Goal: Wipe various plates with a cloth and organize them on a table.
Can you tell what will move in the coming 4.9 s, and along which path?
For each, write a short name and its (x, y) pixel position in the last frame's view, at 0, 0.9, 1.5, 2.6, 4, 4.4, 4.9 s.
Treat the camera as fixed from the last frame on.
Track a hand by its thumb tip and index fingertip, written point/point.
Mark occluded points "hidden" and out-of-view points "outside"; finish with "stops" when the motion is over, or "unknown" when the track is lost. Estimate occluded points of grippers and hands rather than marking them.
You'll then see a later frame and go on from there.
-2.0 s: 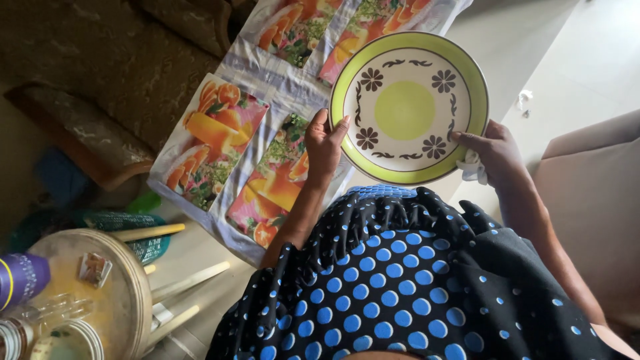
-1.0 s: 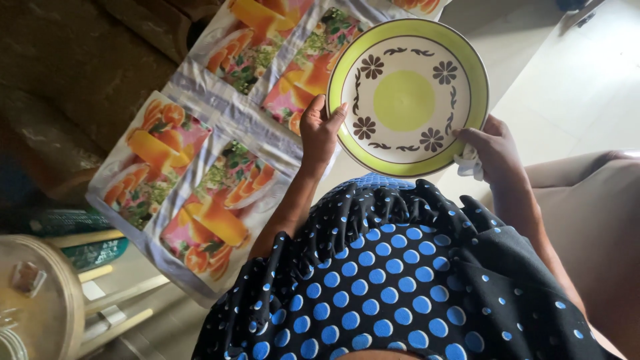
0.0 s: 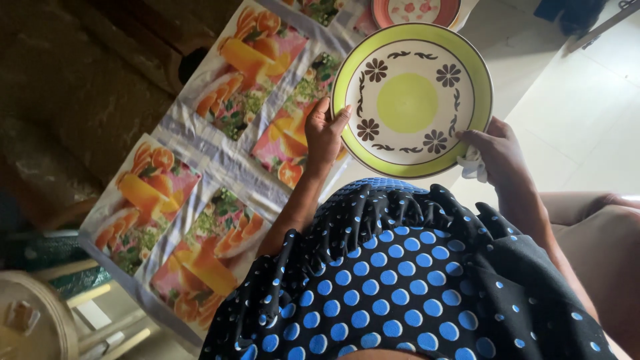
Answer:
green-rimmed plate with brown flowers: (411, 101) (407, 36) (409, 19) outside outside outside outside
small white cloth: (472, 166) (480, 79) (489, 35) outside outside outside outside
left hand: (350, 106)/(347, 104) (354, 58)/(352, 60) (368, 53)/(364, 52) (338, 26)/(331, 21) (329, 1)/(324, 4) (321, 0)/(317, 2) outside
right hand: (462, 134)/(460, 121) (463, 53)/(455, 43) (466, 17)/(453, 9) outside outside outside outside

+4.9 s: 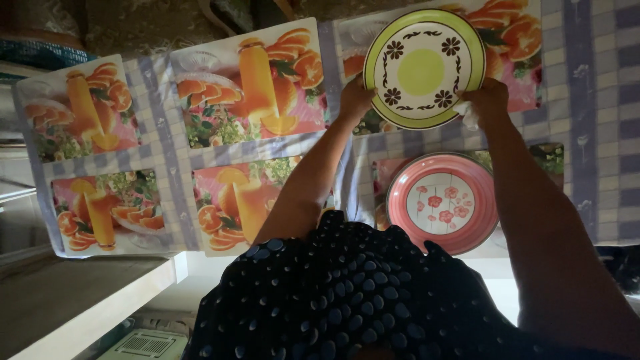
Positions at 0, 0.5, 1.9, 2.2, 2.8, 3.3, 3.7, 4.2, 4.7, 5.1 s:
small white cloth: (467, 114) (462, 113) hidden hidden hidden outside (140, 354) outside outside outside
left hand: (377, 88)/(374, 71) (374, 86)/(372, 78) (315, 199)/(312, 157) (252, 252)/(232, 200) (159, 348)/(111, 307) outside outside outside outside outside
right hand: (457, 93)/(462, 83) (453, 91)/(461, 85) (307, 188)/(308, 153) (231, 241)/(225, 201) (136, 332)/(121, 282) outside outside outside outside outside

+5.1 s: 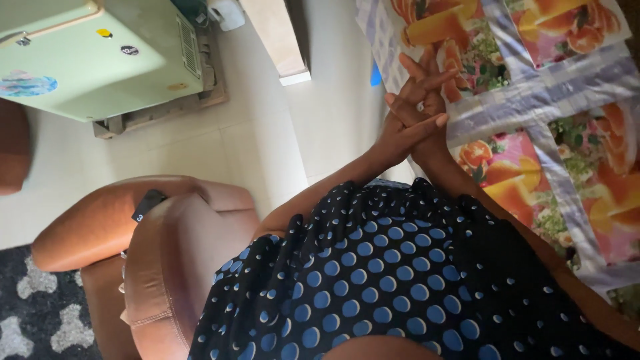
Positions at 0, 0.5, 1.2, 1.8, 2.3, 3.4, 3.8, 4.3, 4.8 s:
small white cloth: (420, 106) (429, 54) outside outside outside outside outside outside outside
left hand: (445, 120)/(448, 79) (456, 60)/(455, 15) outside outside outside outside outside outside outside
right hand: (394, 101)/(400, 62) (404, 49)/(412, 8) outside outside outside outside outside outside outside

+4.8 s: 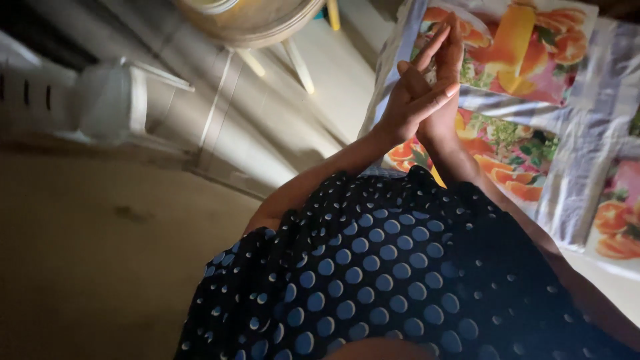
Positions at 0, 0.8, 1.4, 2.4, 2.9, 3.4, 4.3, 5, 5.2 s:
small white cloth: (430, 74) (402, 67) (382, 62) hidden hidden hidden (250, 10) (253, 15) (253, 15)
left hand: (452, 91)/(441, 36) (407, 59)/(423, 17) (385, 66)/(395, 24) outside outside outside outside outside outside
right hand: (407, 71)/(452, 27) (387, 35)/(440, 16) (365, 48)/(413, 24) outside outside outside outside outside (247, 0)/outside

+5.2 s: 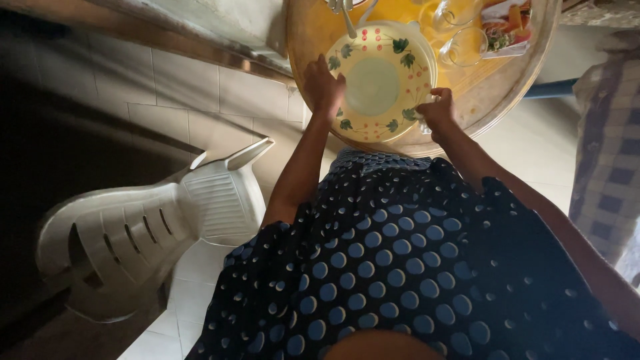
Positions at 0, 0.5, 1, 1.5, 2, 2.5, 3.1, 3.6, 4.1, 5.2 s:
small white cloth: (425, 124) (435, 114) (501, 150) outside outside outside outside outside outside outside
yellow plate with leaves and cherries: (373, 84) (374, 107) (441, 122) outside outside outside outside outside outside outside
left hand: (341, 75)/(320, 54) (334, 98)/(315, 85) (383, 137)/(370, 108) (560, 203)/(575, 187) outside outside outside outside outside outside
right hand: (416, 108)/(432, 90) (419, 124)/(434, 103) (489, 125)/(504, 111) outside outside outside outside outside outside outside

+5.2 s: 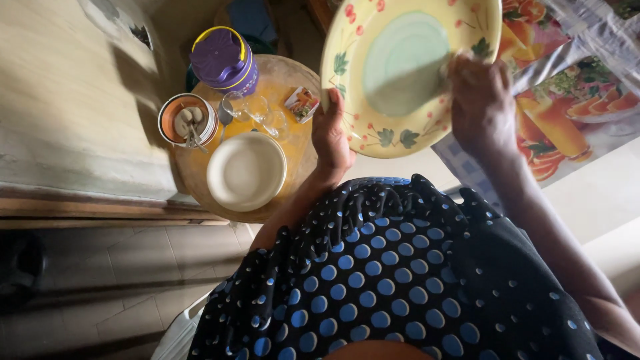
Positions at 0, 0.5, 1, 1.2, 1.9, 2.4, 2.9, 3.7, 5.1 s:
small white cloth: (452, 68) (384, 129) (444, 23) (421, 55) (359, 139) (405, 90) (414, 74) (429, 45) (414, 19)
yellow plate with leaves and cherries: (409, 63) (423, 51) (435, 71) (443, 74) (416, 65) (419, 69) (408, 69) (411, 63) (359, 67)
left hand: (332, 92)/(344, 93) (342, 86)/(358, 80) (348, 97)/(362, 97) (354, 99)/(373, 92) (329, 96)/(351, 95) (335, 99)/(352, 94) (328, 103)/(343, 102) (326, 101)/(344, 97) (276, 99)/(296, 79)
right hand: (458, 92)/(448, 75) (387, 141)/(381, 128) (431, 32)/(447, 14) (425, 25)/(426, 13) (371, 153)/(361, 144) (418, 94)/(406, 105) (459, 55)/(443, 47) (428, 65)/(432, 49) (416, 48)/(399, 44)

